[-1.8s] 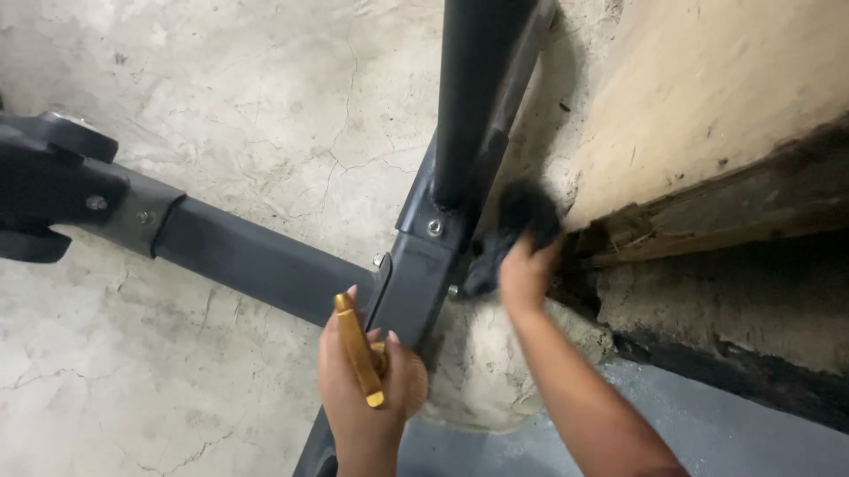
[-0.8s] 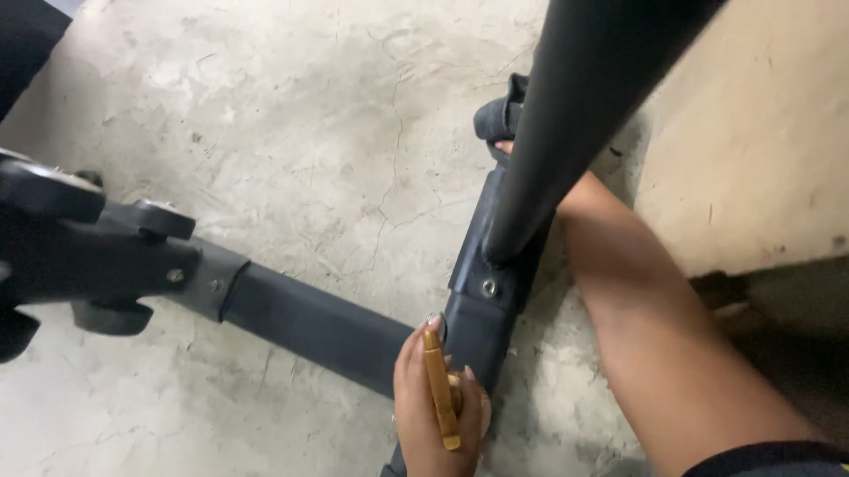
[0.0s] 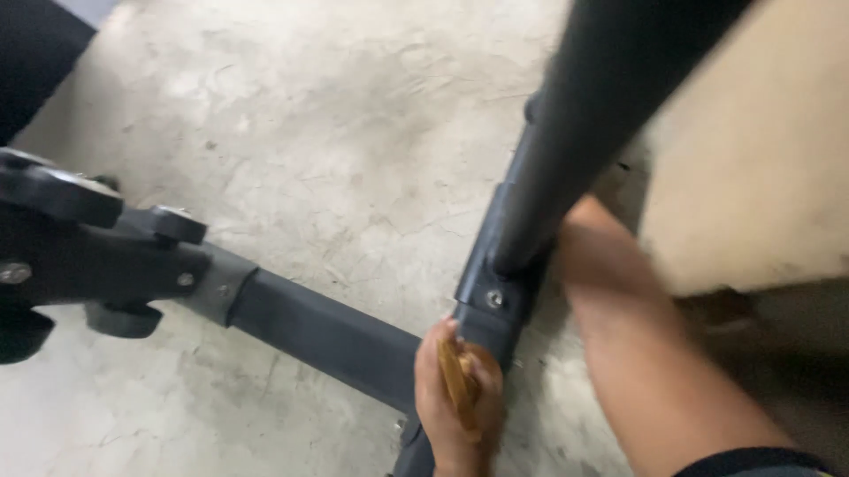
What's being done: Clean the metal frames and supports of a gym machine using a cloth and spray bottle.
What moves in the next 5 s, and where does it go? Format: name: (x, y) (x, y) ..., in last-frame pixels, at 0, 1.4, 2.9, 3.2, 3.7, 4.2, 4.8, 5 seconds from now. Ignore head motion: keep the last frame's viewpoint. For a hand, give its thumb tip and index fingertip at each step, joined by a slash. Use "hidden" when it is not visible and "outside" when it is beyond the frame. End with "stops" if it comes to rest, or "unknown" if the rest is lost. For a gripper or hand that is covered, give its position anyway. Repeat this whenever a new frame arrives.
dark gray cloth: (535, 106) (538, 334) hidden hidden hidden hidden hidden hidden
gold spray bottle: (464, 390) outside hidden hidden hidden hidden hidden hidden
left hand: (466, 355)/(443, 322) outside unknown
right hand: (536, 119)/(569, 105) (562, 387)/(543, 349) unknown

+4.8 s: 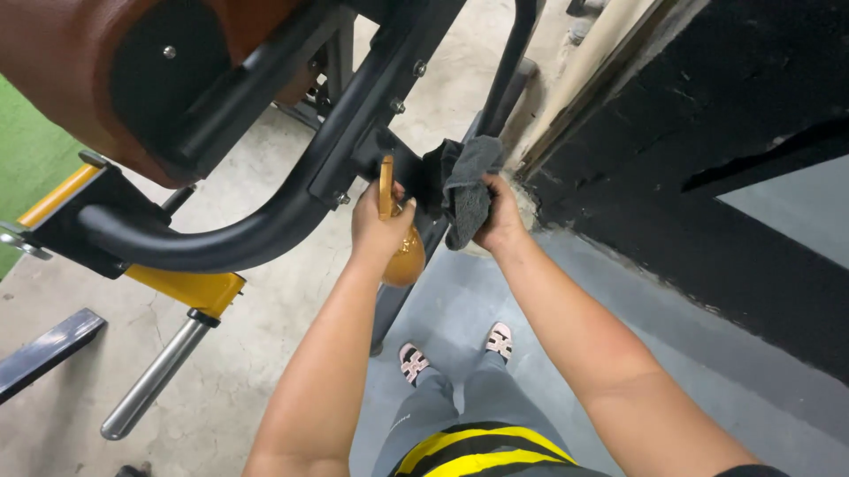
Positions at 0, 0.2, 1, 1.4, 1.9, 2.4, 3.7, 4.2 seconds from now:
dark gray cloth: (464, 186) (458, 181) (440, 231) (467, 178) (502, 132) (451, 199) (361, 141) (375, 147)
gold spray bottle: (398, 236) (396, 243) (379, 252) (379, 250) (389, 254) (400, 277) (381, 278) (371, 283)
left hand: (414, 205)/(398, 194) (415, 214)/(398, 194) (362, 215)/(368, 198) (384, 226)/(365, 198) (398, 232)/(377, 200) (403, 255)/(376, 227) (377, 254)/(337, 239) (368, 263)/(332, 244)
right hand: (485, 174)/(461, 171) (475, 169)/(451, 166) (459, 252)/(446, 213) (487, 174)/(482, 143) (518, 130)/(514, 111) (452, 228)/(454, 187) (358, 176)/(356, 152) (371, 179)/(376, 154)

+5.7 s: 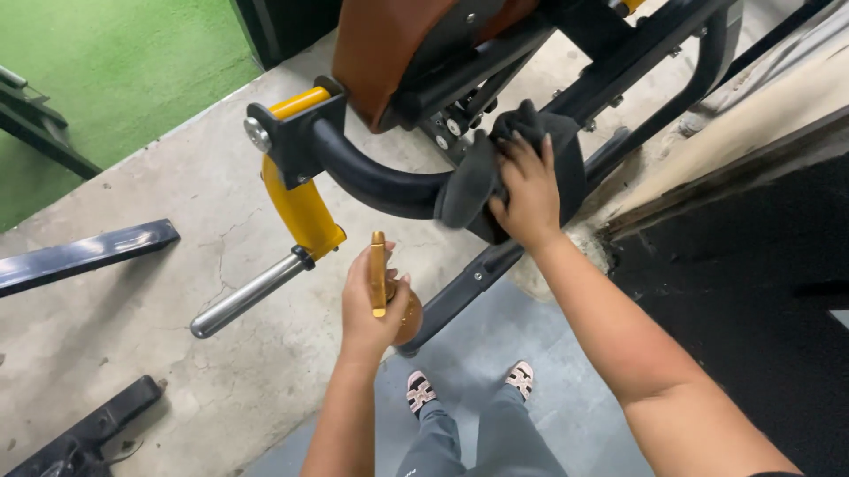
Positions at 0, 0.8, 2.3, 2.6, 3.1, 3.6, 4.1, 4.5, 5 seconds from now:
dark gray cloth: (501, 170) (389, 165) (571, 174) (507, 151) (484, 114) (484, 106) (511, 99) (486, 132) (507, 124)
gold spray bottle: (394, 297) (357, 292) (477, 256) (489, 250) (455, 234) (418, 250) (414, 252) (412, 255) (421, 264)
left hand: (405, 278)/(386, 244) (364, 273)/(336, 247) (484, 205)/(470, 195) (495, 209)/(472, 182) (466, 207)/(452, 166) (439, 231)/(435, 186) (436, 237)/(437, 193) (436, 238)/(439, 178) (448, 246)/(449, 182)
right hand: (490, 197)/(491, 154) (358, 137)/(363, 109) (564, 161)/(561, 128) (476, 133)/(508, 94) (490, 111)/(499, 64) (444, 169)/(429, 156) (491, 143)/(472, 135) (523, 108)/(510, 108) (539, 93)/(512, 71)

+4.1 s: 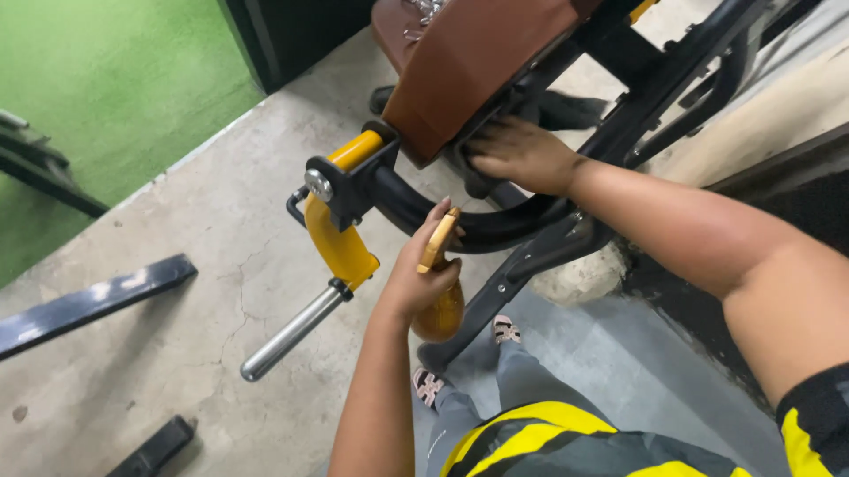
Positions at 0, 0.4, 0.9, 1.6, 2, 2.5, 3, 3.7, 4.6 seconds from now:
dark gray cloth: (520, 126) (488, 153) (509, 144) (485, 169) (496, 153) (483, 153) (482, 141) (464, 165) (435, 212)
gold spray bottle: (439, 285) (439, 289) (449, 298) (472, 302) (473, 296) (488, 307) (493, 311) (491, 309) (372, 365)
left hand: (459, 268)/(458, 225) (461, 270)/(460, 211) (474, 278)/(470, 215) (491, 271)/(483, 234) (495, 268)/(486, 232) (509, 269)/(497, 231) (502, 269)/(493, 236) (495, 272)/(479, 233) (383, 337)/(359, 296)
right hand: (502, 169)/(483, 162) (525, 129)/(510, 128) (539, 113)/(510, 93) (508, 143)/(517, 145) (513, 144)/(531, 125) (497, 143)/(512, 130) (493, 91)/(506, 76) (471, 149)/(456, 141) (454, 216)/(446, 194)

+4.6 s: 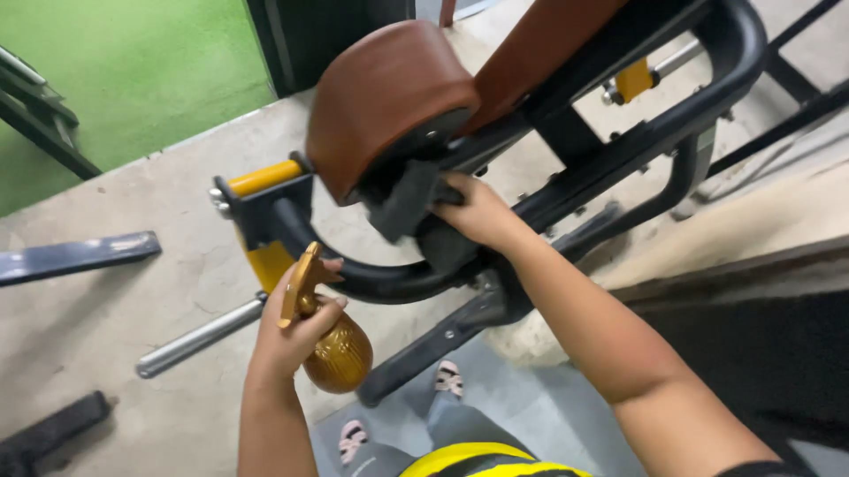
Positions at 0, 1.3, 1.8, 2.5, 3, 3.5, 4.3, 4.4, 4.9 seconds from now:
dark gray cloth: (419, 209) (513, 201) (413, 224) (453, 187) (495, 255) (494, 247) (472, 286) (462, 286) (457, 291)
gold spray bottle: (326, 329) (324, 341) (334, 343) (363, 356) (370, 360) (346, 356) (374, 337) stops
left hand: (342, 305)/(331, 266) (335, 320)/(330, 290) (346, 324)/(331, 292) (370, 334)/(350, 310) (381, 345)/(358, 321) (357, 345)/(341, 326) (382, 333)/(373, 315) stops
right hand: (434, 215)/(433, 196) (509, 235)/(517, 201) (400, 250)/(393, 234) (462, 217)/(447, 204) (457, 256)/(452, 244) (467, 263)/(465, 250) (447, 292)/(450, 286) (436, 288)/(438, 282) (435, 300)/(445, 287)

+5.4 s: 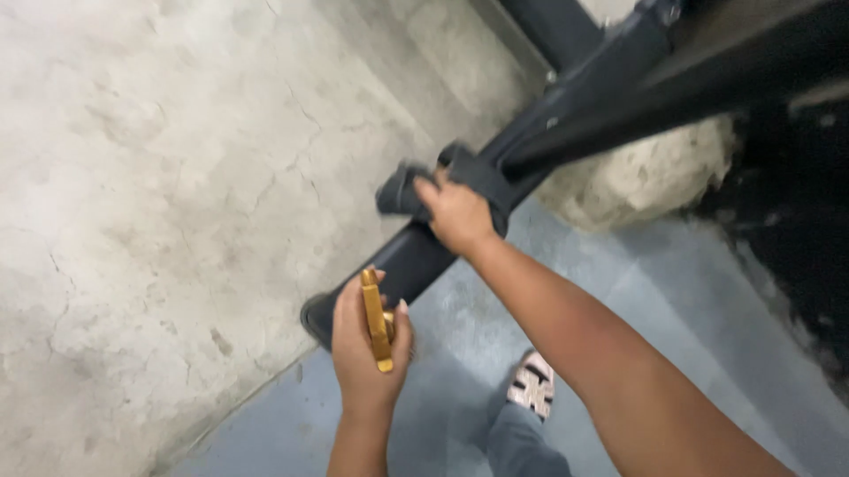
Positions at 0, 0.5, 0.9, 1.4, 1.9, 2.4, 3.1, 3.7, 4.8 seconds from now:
dark gray cloth: (448, 188) (390, 293) (446, 230) (417, 289) (511, 226) (381, 280) (345, 277) (437, 213) (490, 188)
gold spray bottle: (379, 323) (337, 340) (313, 364) (383, 344) (448, 284) (348, 346) (281, 372) (333, 352) (453, 260)
left hand: (399, 306)/(370, 272) (353, 320)/(321, 293) (336, 340)/(303, 309) (398, 339)/(386, 298) (453, 299)/(450, 270) (366, 335)/(346, 300) (304, 353)/(278, 324) (348, 338)/(326, 305) (464, 258)/(459, 215)
right hand: (431, 221)/(416, 195) (357, 353)/(349, 321) (461, 248)/(451, 225) (402, 339)/(391, 322) (539, 247)/(542, 213) (360, 332)/(341, 313) (333, 297)/(327, 279) (443, 256)/(417, 203) (466, 212)/(477, 189)

